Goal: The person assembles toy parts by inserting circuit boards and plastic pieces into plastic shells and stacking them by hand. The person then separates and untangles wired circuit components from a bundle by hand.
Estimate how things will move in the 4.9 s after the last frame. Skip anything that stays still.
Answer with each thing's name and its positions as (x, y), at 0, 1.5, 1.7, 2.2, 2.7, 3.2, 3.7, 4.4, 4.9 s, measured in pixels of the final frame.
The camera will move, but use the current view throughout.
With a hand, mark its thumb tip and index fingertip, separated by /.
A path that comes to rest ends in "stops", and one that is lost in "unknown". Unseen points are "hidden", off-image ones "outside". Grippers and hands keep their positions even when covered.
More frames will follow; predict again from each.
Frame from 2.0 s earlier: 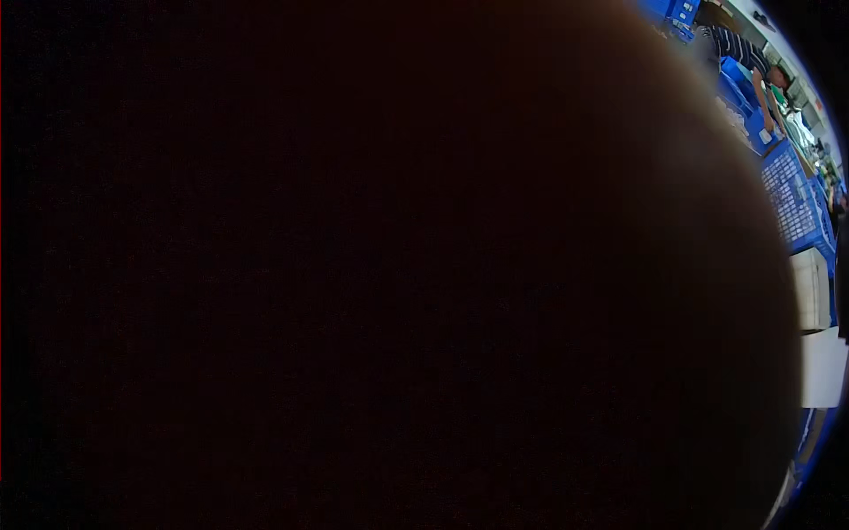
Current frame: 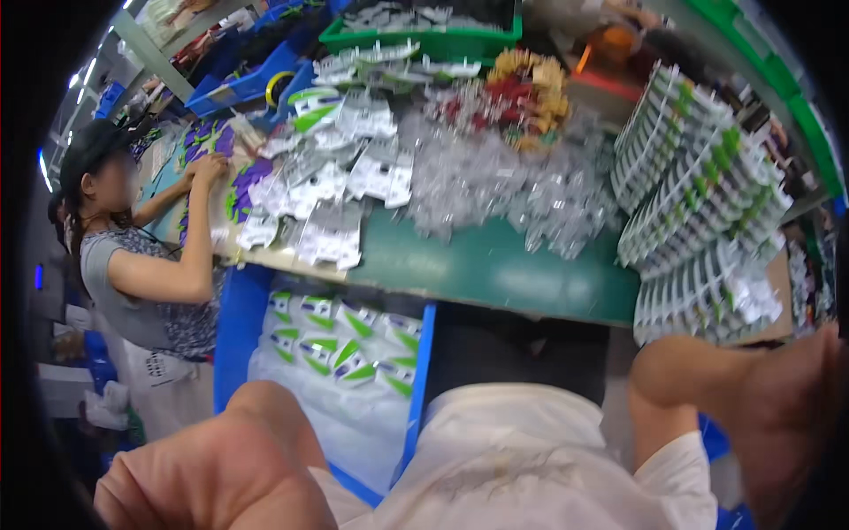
bundle of red-wired circuit boards: hidden (526, 165) (512, 177) (530, 200) (528, 209) (531, 214) stops
bundle of red-wired circuit boards: (511, 109) (527, 137) (524, 142) (516, 163) stops
bundle of red-wired circuit boards: (494, 85) (514, 100) (504, 99) (484, 102) stops
left hand: outside/(211, 497) (494, 151)/(490, 107) (471, 120)/(482, 99) (512, 227)/(525, 210) (503, 231)/(517, 216) (527, 240)/(527, 227) (527, 255)/(536, 244) (525, 252)/(534, 243) (532, 246)/(536, 237)
right hand: (791, 391)/(824, 313) (536, 188)/(536, 171) (536, 198)/(525, 170) (542, 226)/(538, 198) (560, 237)/(554, 222) (554, 245)/(555, 237) (555, 249)/(546, 236) (559, 245)/(550, 235) (559, 253)/(554, 239)

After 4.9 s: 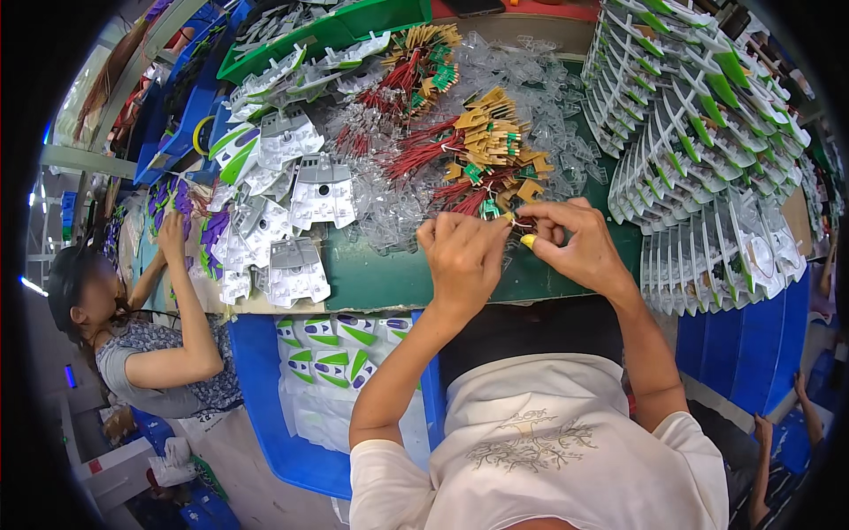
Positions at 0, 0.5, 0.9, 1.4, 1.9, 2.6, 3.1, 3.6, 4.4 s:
bundle of red-wired circuit boards: (494, 201) (494, 203) (494, 203) (494, 204) (500, 206) (507, 208) stops
left hand: (503, 233)/(505, 223) (494, 247)/(504, 228) (497, 247)/(504, 234) (514, 234)/(515, 227) (517, 238)/(516, 230) (519, 240)/(517, 230) (519, 242)/(517, 232) (515, 235)/(518, 225) (518, 240)/(526, 228)
right hand: (535, 236)/(527, 221) (535, 232)/(520, 221) (534, 233)/(525, 225) (538, 239)/(537, 228) (543, 234)/(537, 221) (550, 244)/(545, 228) (550, 241)/(548, 233) (539, 253)/(539, 245) (564, 230)/(568, 224)

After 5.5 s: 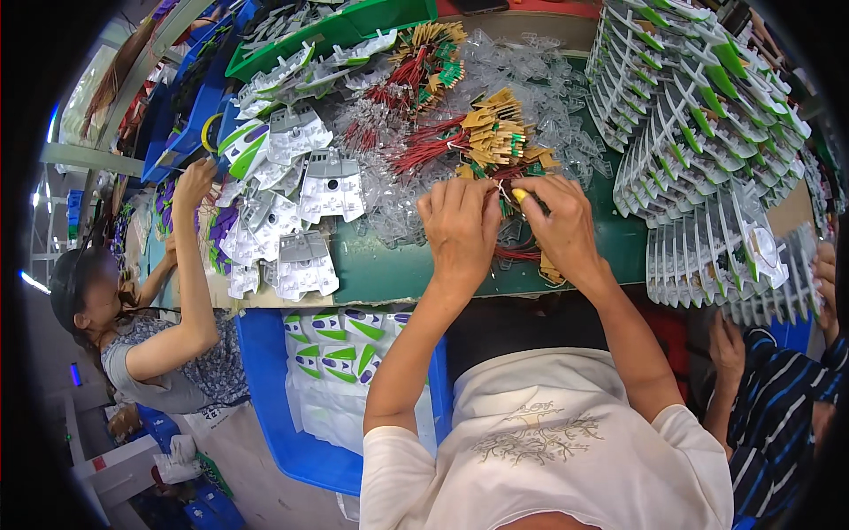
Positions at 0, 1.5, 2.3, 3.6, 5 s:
left hand: (493, 200)/(490, 185) (504, 225)/(511, 214) (489, 198)/(497, 166) (495, 199)/(496, 182) (496, 180)/(497, 182)
right hand: (525, 197)/(522, 188) (533, 208)/(536, 201) (536, 225)/(533, 212) (523, 194)/(518, 179) (531, 204)/(537, 194)

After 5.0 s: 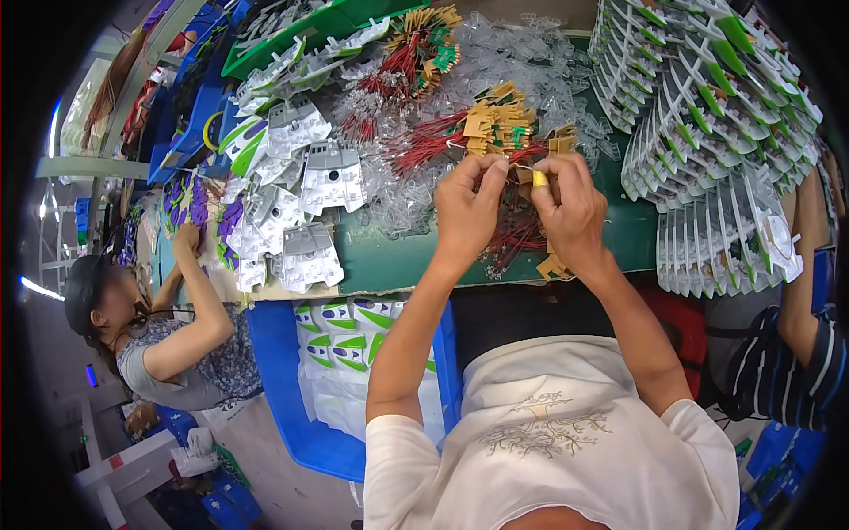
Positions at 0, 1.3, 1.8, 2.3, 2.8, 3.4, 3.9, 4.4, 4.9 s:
left hand: (497, 164)/(500, 167) (496, 198)/(490, 183) (499, 211)/(500, 205) (509, 219)/(502, 201) (505, 207)/(503, 196) (508, 210)/(509, 196) (512, 206)/(510, 196) stops
right hand: (534, 188)/(539, 178) (517, 151)/(510, 140) (532, 190)/(517, 174) (535, 223)/(524, 209) (528, 202)/(519, 187) (528, 202)/(527, 190) (535, 202)/(530, 191) (531, 178)/(515, 160) (536, 198)/(530, 183)

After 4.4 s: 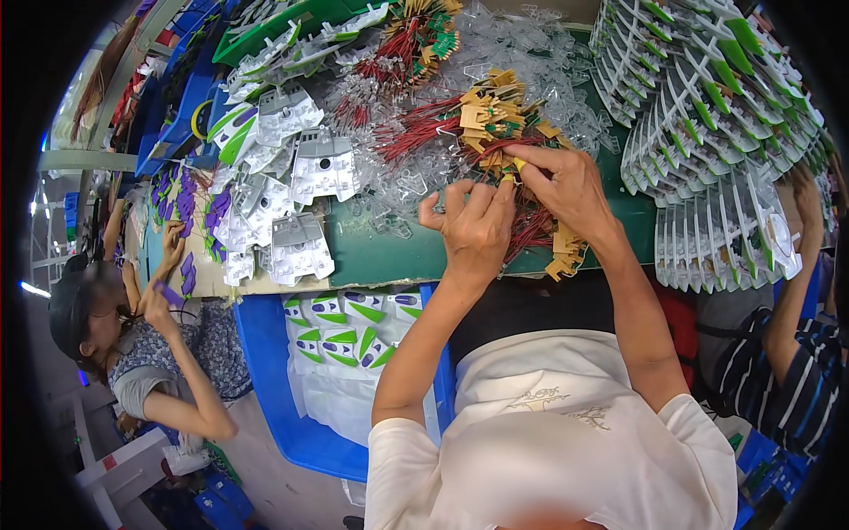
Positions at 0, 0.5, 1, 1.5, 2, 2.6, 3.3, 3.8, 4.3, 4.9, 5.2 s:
bundle of red-wired circuit boards: (531, 205) (529, 202) (532, 204) (535, 205) (534, 206) (532, 207) (556, 210) (552, 190) (559, 190) (544, 163) (506, 180)
white twist tie: (515, 174) (517, 177) (519, 177) (525, 181) (530, 184) (535, 192) (604, 256) (598, 213) hidden hidden hidden
left hand: (507, 194)/(507, 186) (512, 191)/(509, 181) (508, 190)/(509, 179) (512, 193)/(517, 180) (517, 193)/(518, 180) (523, 190)/(519, 182) (551, 267)/(549, 213) (526, 186)/(541, 153) (532, 181)/(542, 147) (519, 182)/(536, 151) (489, 218)/(504, 199)
right hand: (532, 169)/(516, 150) (537, 188)/(531, 174) (536, 183)/(533, 176) (537, 182)/(536, 182) (537, 191)/(539, 180) (549, 204)/(554, 197) (615, 278)/(618, 269) (607, 236)/(608, 227) (536, 257)/(538, 242) (552, 203)/(544, 188) (500, 118)/(495, 105)

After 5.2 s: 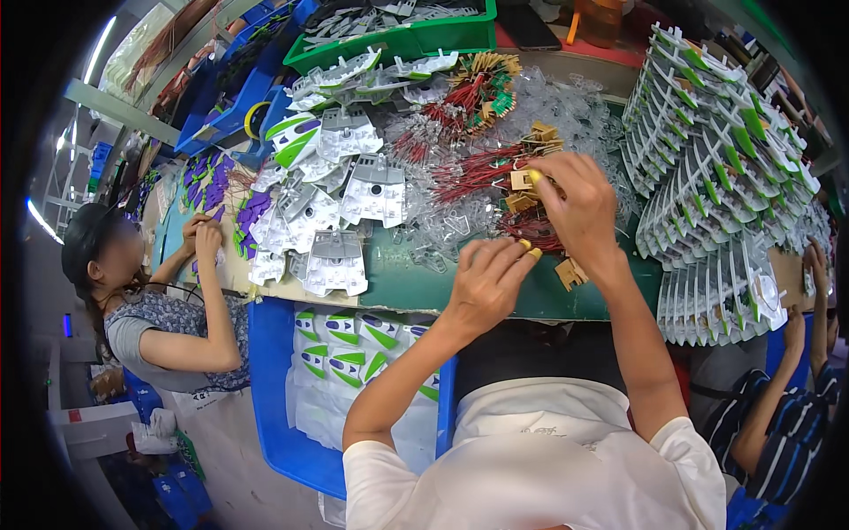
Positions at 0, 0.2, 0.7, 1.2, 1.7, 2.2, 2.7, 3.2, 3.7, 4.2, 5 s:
white twist tie: hidden hidden (529, 189) (529, 185) (523, 191) (522, 183) (528, 187) (528, 212) (612, 231) stops
left hand: (515, 267)/(531, 251) (491, 225)/(497, 212) (516, 192)/(513, 184) (520, 193)/(521, 184) (514, 187)/(511, 185) (512, 180)/(512, 190) (520, 192)/(517, 186) (508, 171)/(503, 175) (492, 180)/(497, 153) (492, 212)/(502, 192) (512, 208)/(511, 202)
right hand: (539, 180)/(536, 168) (527, 166)/(523, 157) (554, 193)/(551, 181) (553, 197)/(548, 180) (542, 209)/(539, 197) (535, 200)/(535, 189) (540, 195)/(540, 187) (547, 233)/(550, 225) (603, 262)/(605, 249) (518, 210)/(515, 198) (533, 216)/(530, 202)

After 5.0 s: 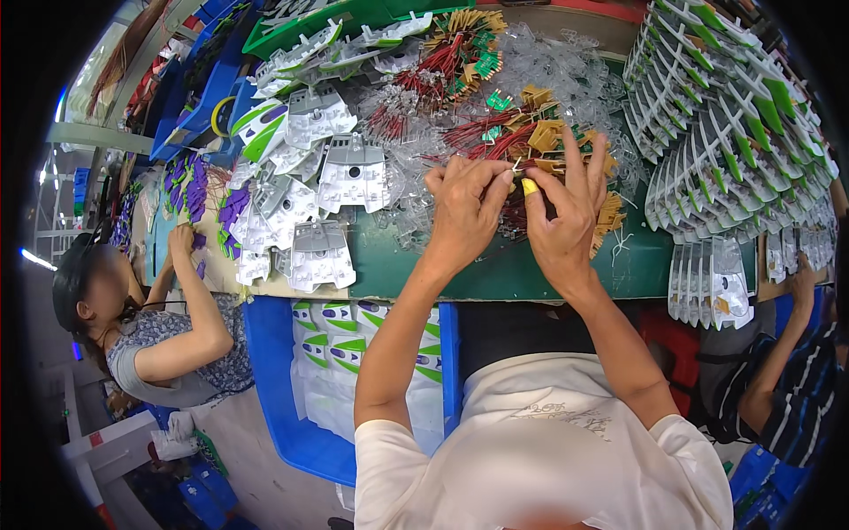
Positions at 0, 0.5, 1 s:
left hand: (509, 179)/(507, 172) (510, 180)/(509, 176) (511, 196)/(519, 171)
right hand: (532, 186)/(528, 171) (543, 182)/(540, 170) (549, 175)/(551, 165)

